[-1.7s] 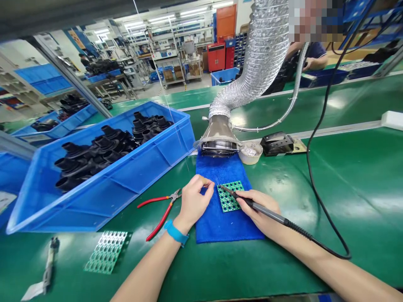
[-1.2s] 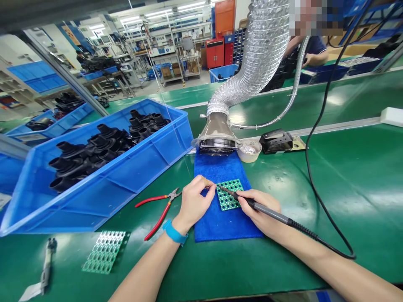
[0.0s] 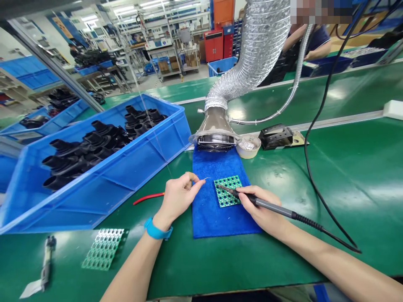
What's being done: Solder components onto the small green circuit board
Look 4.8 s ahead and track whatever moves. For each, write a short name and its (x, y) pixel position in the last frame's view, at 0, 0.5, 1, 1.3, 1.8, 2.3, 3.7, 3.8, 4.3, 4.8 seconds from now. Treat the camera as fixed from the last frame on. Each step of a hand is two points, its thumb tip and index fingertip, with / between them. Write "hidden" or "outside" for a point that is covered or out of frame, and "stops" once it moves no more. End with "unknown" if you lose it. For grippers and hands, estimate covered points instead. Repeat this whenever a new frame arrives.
grey soldering iron: (268, 206) (275, 207) (278, 212) (275, 215) (269, 216) (277, 219) (271, 226) (264, 224) (271, 218) (277, 192)
thin solder wire: (206, 180) (207, 187) (211, 189) (211, 188) (213, 188) (209, 188) (221, 195) (232, 203) (200, 192) (201, 187)
left hand: (202, 181)/(196, 187) (207, 185)/(202, 189) (212, 188)/(206, 192) (211, 188)/(206, 192) (213, 188)/(209, 193) (208, 186)/(206, 192) (221, 195)/(220, 201) (233, 204)/(230, 211) (198, 192)/(196, 199) (199, 185)/(195, 191)
right hand: (240, 191)/(235, 193) (246, 192)/(241, 197) (249, 194)/(245, 200) (248, 195)/(243, 202) (242, 197)/(238, 202) (248, 199)/(244, 205) (243, 203)/(234, 200) (239, 206)/(231, 199) (246, 195)/(242, 198) (253, 180)/(245, 190)

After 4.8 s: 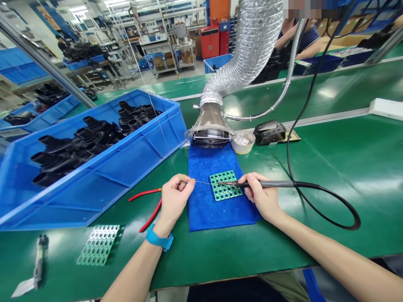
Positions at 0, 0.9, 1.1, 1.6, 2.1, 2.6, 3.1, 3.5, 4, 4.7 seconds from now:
thin solder wire: (196, 181) (198, 179) (198, 180) (199, 178) (198, 179) (199, 180) (201, 182) (202, 184) stops
left hand: (194, 180)/(191, 185) (195, 178)/(192, 184) (196, 178)/(193, 183) (196, 177)/(194, 183) (196, 178)/(193, 183) (197, 178)/(194, 184) (199, 180)/(196, 187) (200, 182)/(197, 189) stops

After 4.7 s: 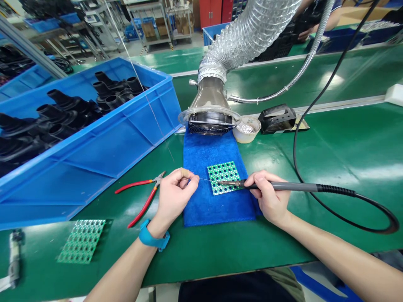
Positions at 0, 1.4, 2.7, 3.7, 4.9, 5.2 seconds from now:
grey soldering iron: (283, 186) (281, 220) (284, 235) (269, 206) (267, 192) (272, 196)
thin solder wire: (200, 179) (205, 185) (210, 191) (219, 180) (196, 161) (197, 163)
left hand: (198, 176)/(194, 184) (202, 183)/(198, 191) (206, 190)/(208, 198) (220, 179)/(216, 186) (191, 159)/(189, 165) (192, 161)/(190, 167)
right hand: (254, 174)/(244, 185) (246, 200)/(239, 210) (246, 212)/(238, 222) (243, 182)/(236, 185) (242, 175)/(228, 176) (248, 179)/(233, 182)

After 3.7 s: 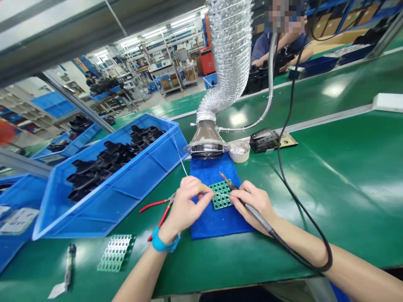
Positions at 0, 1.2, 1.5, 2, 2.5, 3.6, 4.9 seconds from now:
grey soldering iron: (255, 214) (253, 202) (255, 205) (252, 205) (255, 206) (260, 211) (263, 216)
thin solder wire: (213, 194) (199, 181) (200, 182) (198, 181) (200, 183) (203, 186) (208, 189)
left hand: (214, 193)/(211, 199) (195, 180)/(194, 184) (196, 181)/(194, 187) (194, 181)/(193, 185) (196, 182)/(195, 187) (201, 184)/(199, 190) (206, 189)/(207, 194)
right hand: (232, 195)/(229, 198) (232, 189)/(222, 191) (236, 192)/(226, 196) (232, 191)/(223, 195) (236, 193)/(227, 197) (239, 195)/(229, 200) (240, 200)/(230, 205)

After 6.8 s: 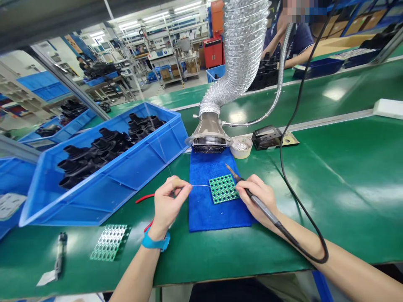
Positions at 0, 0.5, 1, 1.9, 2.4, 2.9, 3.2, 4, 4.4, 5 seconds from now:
grey soldering iron: (259, 203) (272, 220) (268, 222) (272, 224) (278, 210) (281, 201) (279, 206) (277, 206) (283, 204) (277, 203)
thin solder wire: (193, 185) (200, 190) (204, 192) (208, 196) (203, 186) (207, 182) (203, 181) (204, 182) (205, 183) (210, 190)
left hand: (191, 185)/(191, 191) (197, 188)/(196, 194) (202, 190)/(201, 196) (205, 195)/(205, 200) (201, 187)/(202, 191) (204, 180)/(203, 184) (200, 181)/(199, 184) (201, 182)/(202, 186) (203, 183)/(202, 187) (208, 189)/(208, 196)
right hand: (240, 186)/(237, 190) (248, 205)/(240, 216) (245, 205)/(238, 216) (247, 208)/(241, 220) (254, 193)/(245, 204) (255, 187)/(247, 202) (253, 192)/(246, 209) (251, 193)/(246, 208) (257, 191)/(248, 205) (258, 191)/(249, 204)

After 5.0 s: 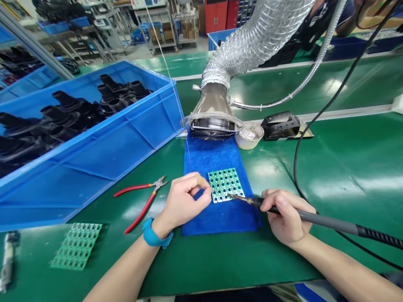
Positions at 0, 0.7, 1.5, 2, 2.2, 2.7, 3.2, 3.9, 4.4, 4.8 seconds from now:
grey soldering iron: (305, 216) (279, 206) (281, 208) (280, 210) (284, 213) (260, 211) (290, 204) (282, 202) (294, 210) (290, 212)
thin solder wire: (211, 188) (207, 171) (213, 173) (218, 174) (217, 173) (233, 194) (198, 170) (197, 171) (201, 174) (204, 177)
left hand: (209, 187)/(208, 196) (203, 171)/(205, 177) (211, 173)/(213, 178) (215, 177)/(216, 183) (214, 175)/(217, 179) (229, 195)/(234, 200) (193, 170)/(194, 174) (192, 171)/(192, 175) (195, 174)/(196, 178) (200, 177)/(200, 182)
right hand: (276, 197)/(261, 211) (253, 182)/(242, 191) (257, 185)/(244, 195) (254, 187)/(243, 197) (259, 189)/(246, 199) (237, 192)/(233, 193) (262, 182)/(248, 192) (257, 183)/(246, 195) (263, 188)/(253, 202) (260, 189)/(250, 203)

